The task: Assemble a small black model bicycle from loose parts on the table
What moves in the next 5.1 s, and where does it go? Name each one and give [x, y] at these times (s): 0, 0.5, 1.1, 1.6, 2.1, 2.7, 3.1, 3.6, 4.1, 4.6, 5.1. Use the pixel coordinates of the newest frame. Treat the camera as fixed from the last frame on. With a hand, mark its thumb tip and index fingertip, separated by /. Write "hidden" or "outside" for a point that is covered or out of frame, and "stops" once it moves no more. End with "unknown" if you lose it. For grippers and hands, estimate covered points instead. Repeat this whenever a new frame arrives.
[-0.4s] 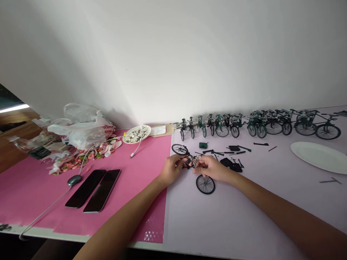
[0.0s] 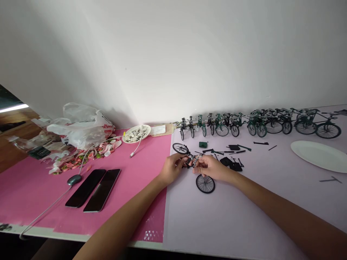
right hand: [191, 172]/[194, 170] [190, 173]/[195, 171] [190, 174]/[195, 173] [190, 174]/[197, 174] stops

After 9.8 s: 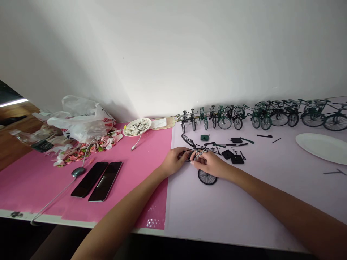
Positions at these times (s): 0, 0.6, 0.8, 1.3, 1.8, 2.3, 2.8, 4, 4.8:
partly assembled black model bicycle frame with front wheel: [194, 149] [194, 149] [194, 149] [194, 148] [191, 149] [190, 148] [191, 145] [187, 147] [187, 146]
left hand: [190, 152]/[193, 153] [190, 152]/[193, 153] [190, 152]/[193, 153] [189, 152]/[193, 153] [187, 151]/[190, 152] [188, 150]/[190, 150] [189, 153]/[190, 146] [189, 150]/[187, 157] [188, 149]/[189, 154]
right hand: [191, 164]/[201, 167] [192, 163]/[200, 167] [192, 163]/[199, 167] [193, 163]/[195, 166] [190, 160]/[197, 165] [194, 155]/[201, 161] [197, 152]/[203, 158] [199, 151]/[193, 152] [203, 146]/[199, 147]

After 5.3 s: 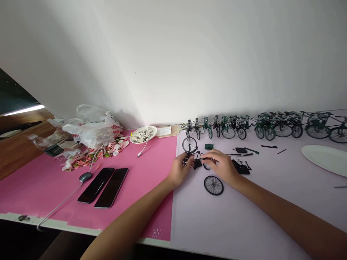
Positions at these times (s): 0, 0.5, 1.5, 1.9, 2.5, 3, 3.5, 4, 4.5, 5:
partly assembled black model bicycle frame with front wheel: [191, 154] [188, 153] [191, 153] [191, 154] [192, 155] [192, 155] [193, 156] [193, 156] [185, 152] [182, 157]
left hand: [194, 157]/[194, 159] [191, 152]/[190, 154] [194, 154]/[193, 157] [195, 155]/[194, 157] [195, 156]/[194, 156] [196, 156]/[196, 159] [197, 158]/[197, 161] [201, 163]/[197, 160] [191, 154]/[187, 156] [181, 150]/[181, 156]
right hand: [203, 159]/[201, 159] [200, 164]/[200, 164] [199, 165]/[199, 164] [200, 165]/[197, 159] [200, 166]/[199, 157] [198, 167]/[199, 163] [199, 169]/[200, 167] [200, 167]/[202, 167] [215, 146]/[213, 149] [231, 136]/[235, 139]

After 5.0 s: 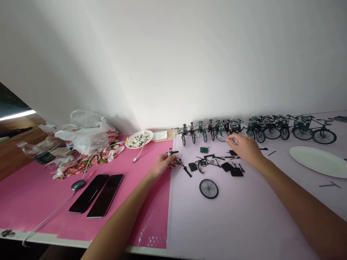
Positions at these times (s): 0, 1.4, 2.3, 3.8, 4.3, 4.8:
left hand: [177, 154]/[177, 160] [177, 155]/[177, 160] [177, 155]/[177, 160] [196, 166]/[194, 168] [194, 165]/[192, 167] [196, 167]/[194, 168]
right hand: [225, 139]/[229, 142] [228, 140]/[225, 140] [217, 157]/[222, 159] [197, 168]/[198, 169] [214, 156]/[216, 160] unknown

